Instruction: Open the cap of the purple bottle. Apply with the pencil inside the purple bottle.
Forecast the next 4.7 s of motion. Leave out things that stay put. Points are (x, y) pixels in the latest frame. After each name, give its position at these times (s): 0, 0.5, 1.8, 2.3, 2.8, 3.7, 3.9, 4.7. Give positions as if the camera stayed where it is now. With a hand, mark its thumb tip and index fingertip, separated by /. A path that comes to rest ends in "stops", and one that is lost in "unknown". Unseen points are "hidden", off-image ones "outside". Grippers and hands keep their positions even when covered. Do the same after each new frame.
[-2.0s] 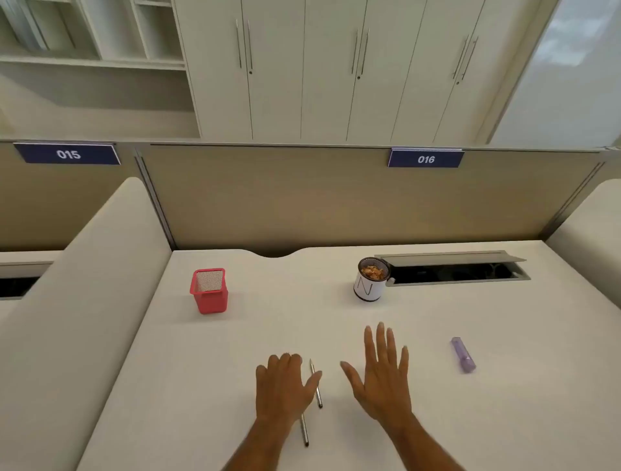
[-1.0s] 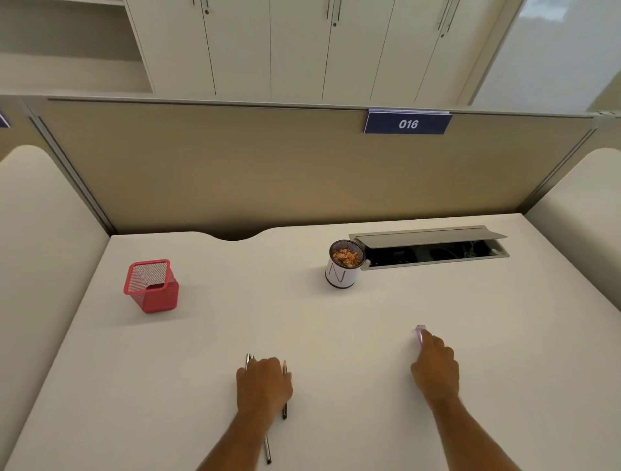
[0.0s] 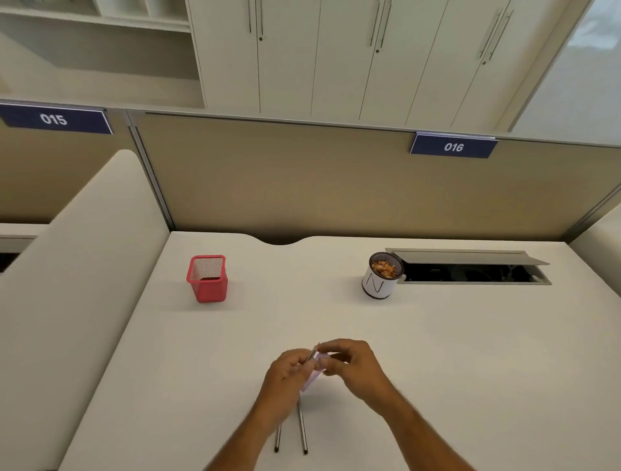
purple flip-cap bottle (pencil sharpener): (313, 375) hidden (290, 351) (287, 325) (291, 318) (294, 309) stops
short pencil: (313, 354) (287, 363) (312, 341) (326, 324) (315, 318) (314, 312) (318, 315) (313, 309)
left hand: (314, 362)/(322, 364) (299, 360)/(309, 354) (295, 359)/(297, 338) (276, 333)/(286, 313) (279, 324)/(291, 306) (292, 318)/(296, 302) (293, 306)/(294, 308) (295, 303)/(296, 307)
right hand: (321, 360)/(317, 350) (299, 360)/(292, 354) (297, 336)/(291, 345) (326, 328)/(316, 316) (318, 320)/(308, 306) (315, 301)/(313, 314) (311, 317)/(308, 310) (308, 310)/(308, 308)

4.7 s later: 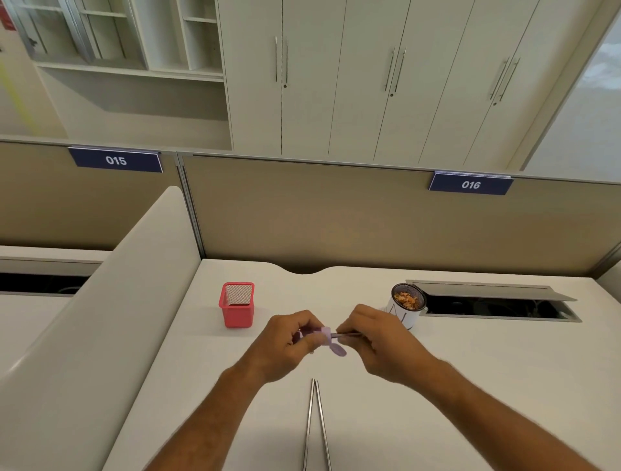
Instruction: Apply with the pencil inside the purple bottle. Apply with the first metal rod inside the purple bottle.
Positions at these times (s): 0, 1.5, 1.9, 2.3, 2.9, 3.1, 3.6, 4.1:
purple flip-cap bottle (pencil sharpener): (321, 337) (325, 329) (305, 318) (299, 319) (292, 350) (294, 362) (295, 369) (297, 369)
short pencil: (346, 335) (341, 333) (356, 340) (344, 338) (347, 386) (347, 401) (351, 414) (351, 414)
left hand: (329, 329)/(329, 333) (329, 332)/(326, 324) (313, 323)/(307, 312) (309, 326)/(303, 313) (297, 354)/(294, 349) (299, 367)/(295, 360) (301, 373)/(297, 364) (303, 374)/(300, 363)
right hand: (341, 336)/(340, 334) (342, 320)/(339, 348) (346, 328)/(340, 345) (334, 341)/(336, 339) (351, 402)/(348, 395) (352, 423)/(350, 420) (320, 419)/(340, 422) (328, 433)/(335, 441)

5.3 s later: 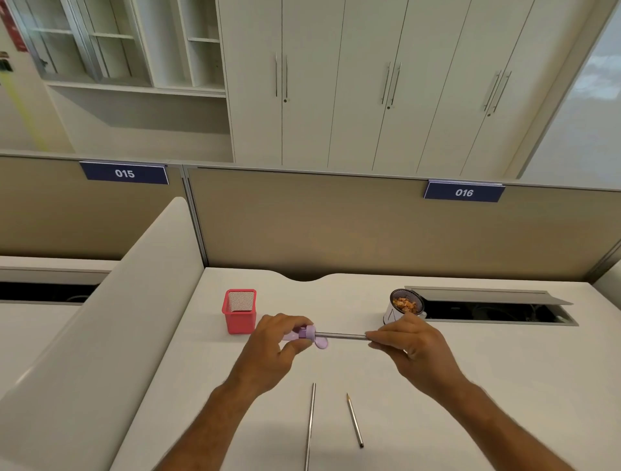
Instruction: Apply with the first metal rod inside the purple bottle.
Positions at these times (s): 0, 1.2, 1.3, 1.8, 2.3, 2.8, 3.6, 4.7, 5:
purple flip-cap bottle (pencil sharpener): (303, 333) (302, 324) (302, 323) (303, 323) (302, 315) (305, 321) (305, 323) (305, 325) (304, 328)
long metallic rod-like pencil: (355, 337) (352, 325) (352, 327) (350, 325) (347, 321) (349, 322) (349, 324) (350, 332) (344, 323)
left hand: (308, 337)/(312, 326) (308, 330)/(313, 312) (309, 331)/(313, 312) (311, 329)/(312, 315) (311, 319)/(311, 310) (316, 329)/(314, 316) (317, 330)/(316, 314) (317, 332)/(316, 316) (317, 336)/(313, 320)
right hand: (373, 342)/(367, 332) (368, 327)/(377, 324) (367, 328)/(378, 331) (367, 326)/(373, 323) (365, 324)/(374, 334) (364, 321)/(377, 323) (361, 324)/(379, 334) (352, 344)/(360, 338) (353, 323)/(367, 322)

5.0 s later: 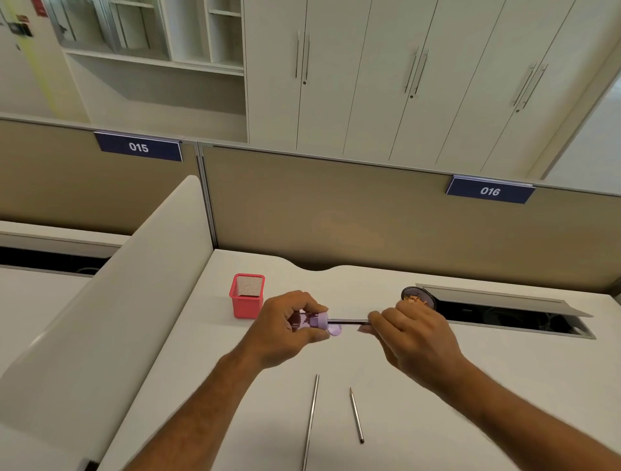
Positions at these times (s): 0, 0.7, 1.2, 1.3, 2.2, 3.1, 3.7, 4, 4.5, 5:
left hand: (328, 331)/(325, 314) (333, 327)/(329, 313) (332, 325)/(327, 318) (333, 334)/(328, 317) (331, 331)/(324, 314) (336, 341)/(324, 322) (334, 328)/(329, 319) (336, 335)/(328, 317) stops
right hand: (367, 321)/(381, 321) (367, 318)/(373, 315) (357, 326)/(363, 336) (358, 334)/(361, 327) (348, 328)/(354, 326) (356, 331)/(357, 322) (358, 319)/(365, 330) (355, 337)/(363, 331) (359, 328)/(370, 335) (366, 347)/(360, 310)

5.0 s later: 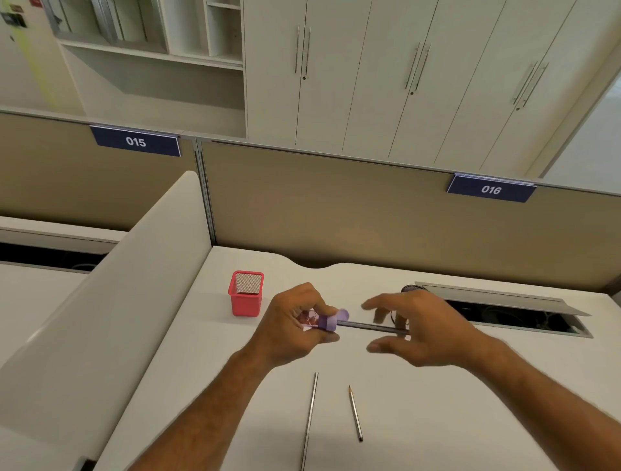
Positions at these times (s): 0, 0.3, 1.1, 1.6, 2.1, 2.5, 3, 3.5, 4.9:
purple flip-cap bottle (pencil sharpener): (322, 321) (320, 318) (315, 319) (317, 323) (318, 324) (313, 320) (318, 320) (317, 316) (286, 333)
long metallic rod-like pencil: (371, 327) (369, 321) (371, 329) (369, 337) (370, 331) (363, 337) (366, 335) (381, 346) (345, 402)
left hand: (340, 330)/(332, 313) (337, 330)/(327, 310) (331, 331)/(324, 313) (333, 335)/(329, 319) (332, 337)/(327, 315) (328, 333)/(325, 312) (333, 331)/(329, 318) (332, 322)/(327, 312) (299, 333)/(291, 326)
right hand: (367, 346)/(361, 309) (392, 322)/(388, 313) (382, 336)/(382, 330) (380, 335)/(383, 354) (385, 340)/(384, 336) (369, 355)/(371, 350) (374, 339)/(381, 354) (387, 344)/(389, 376) (339, 414)/(347, 421)

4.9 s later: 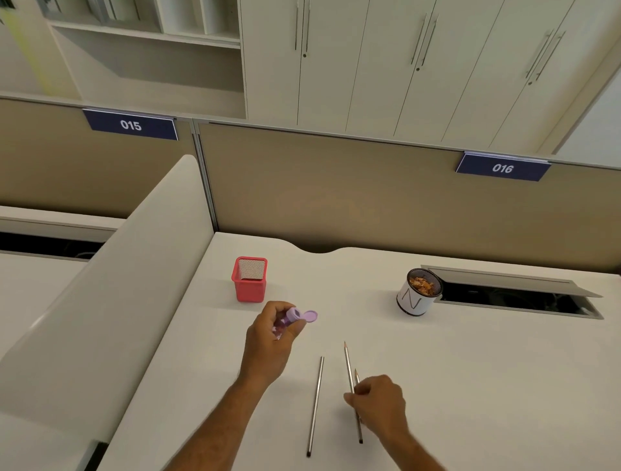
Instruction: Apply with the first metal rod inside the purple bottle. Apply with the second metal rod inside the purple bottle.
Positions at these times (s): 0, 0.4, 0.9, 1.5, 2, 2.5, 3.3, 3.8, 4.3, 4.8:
purple flip-cap bottle (pencil sharpener): (291, 319) (290, 327) (290, 327) (292, 327) (302, 316) (304, 316) (309, 324) (309, 323) (313, 318) (313, 316)
long metallic rod-like pencil: (353, 391) (344, 396) (344, 409) stops
long metallic rod-like pencil: (315, 406) (315, 406) (314, 402) (330, 365) (359, 327) (360, 324) (364, 334) (361, 331) (366, 331) (363, 324)
left hand: (303, 319)/(296, 311) (303, 331)/(295, 323) (302, 332)/(294, 323) (304, 333)/(298, 318) (313, 323)/(310, 306) (322, 326)/(319, 306) (323, 335)/(323, 315) (322, 329)/(324, 317) (328, 328)/(325, 310) (330, 328)/(325, 309)
right hand: (345, 397)/(354, 404) (339, 409)/(349, 406) (297, 411)/(319, 414) (332, 384)/(335, 382) (387, 340)/(384, 331) (389, 331)/(385, 322) (385, 330)/(389, 348) (383, 331)/(388, 327) (375, 338)/(380, 335) (384, 325)/(391, 332)

